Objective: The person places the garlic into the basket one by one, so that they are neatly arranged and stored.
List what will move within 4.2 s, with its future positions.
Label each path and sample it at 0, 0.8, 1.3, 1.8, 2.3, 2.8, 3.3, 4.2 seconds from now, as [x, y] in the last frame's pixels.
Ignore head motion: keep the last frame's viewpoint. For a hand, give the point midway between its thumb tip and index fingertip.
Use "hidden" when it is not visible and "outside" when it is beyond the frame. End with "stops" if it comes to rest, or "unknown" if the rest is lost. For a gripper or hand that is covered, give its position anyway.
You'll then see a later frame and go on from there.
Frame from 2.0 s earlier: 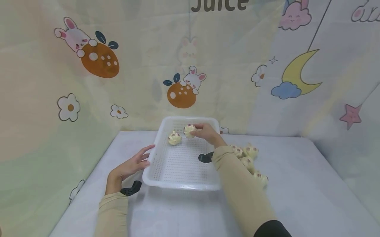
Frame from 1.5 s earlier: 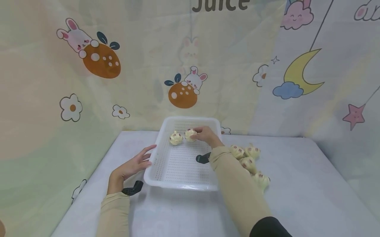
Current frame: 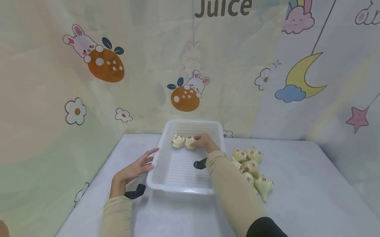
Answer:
garlic bulb with purple marks: [255, 155] [255, 155] [255, 155] [255, 155] [255, 155] [255, 155] [255, 155] [262, 160]
right hand: [193, 142] [194, 137] [200, 121] [224, 129] [253, 145] [263, 148] [260, 152] [270, 158]

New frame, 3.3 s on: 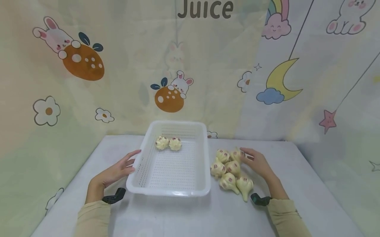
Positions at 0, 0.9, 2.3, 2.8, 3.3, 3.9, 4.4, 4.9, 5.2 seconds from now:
garlic bulb with purple marks: [237, 155] [243, 161] [245, 165] [246, 167] [247, 168] [247, 167] [248, 165] stops
right hand: [242, 153] [251, 159] [248, 163] stops

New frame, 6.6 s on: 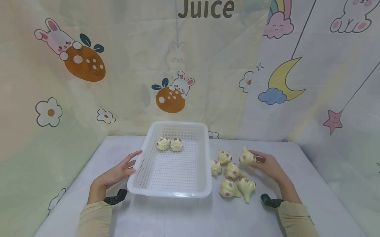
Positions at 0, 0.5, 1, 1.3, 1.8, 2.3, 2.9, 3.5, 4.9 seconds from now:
garlic bulb with purple marks: [247, 157] [246, 153] [244, 151] [242, 151] [239, 150] [231, 148] [214, 145] [197, 137] [174, 133]
right hand: [251, 158] [251, 154] [249, 153] [247, 152] [244, 151] [234, 149] [218, 145] [200, 137] [177, 132]

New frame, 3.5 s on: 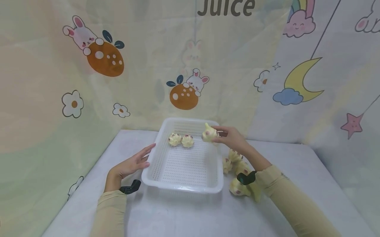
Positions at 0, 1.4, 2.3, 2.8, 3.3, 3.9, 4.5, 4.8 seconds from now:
garlic bulb with purple marks: [210, 134] [187, 129] [178, 139] [178, 143] [177, 148] [175, 153] stops
right hand: [213, 134] [189, 129] [181, 140] [182, 144] [180, 149] [179, 153] stops

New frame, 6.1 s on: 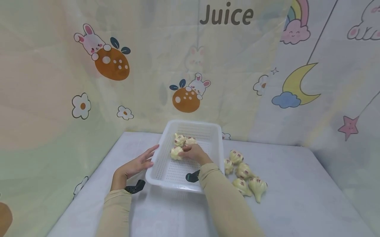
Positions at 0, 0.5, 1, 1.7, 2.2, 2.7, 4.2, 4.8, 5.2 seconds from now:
right hand: [181, 153] [186, 151] [195, 143] [238, 146] [242, 153] [233, 158] [228, 164] stops

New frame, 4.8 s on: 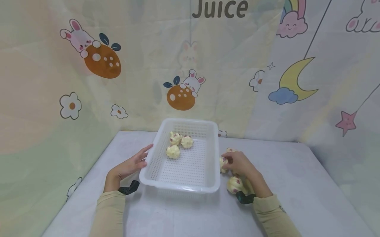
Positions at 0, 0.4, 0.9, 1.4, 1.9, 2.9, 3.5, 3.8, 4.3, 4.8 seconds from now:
garlic bulb with purple marks: [224, 165] [224, 164] [225, 162] [226, 159] [229, 155] [228, 146] [214, 141] [207, 140] [199, 136] [194, 133]
right hand: [224, 163] [224, 163] [226, 160] [229, 158] [233, 154] [232, 147] [218, 142] [211, 141] [204, 136] [197, 132]

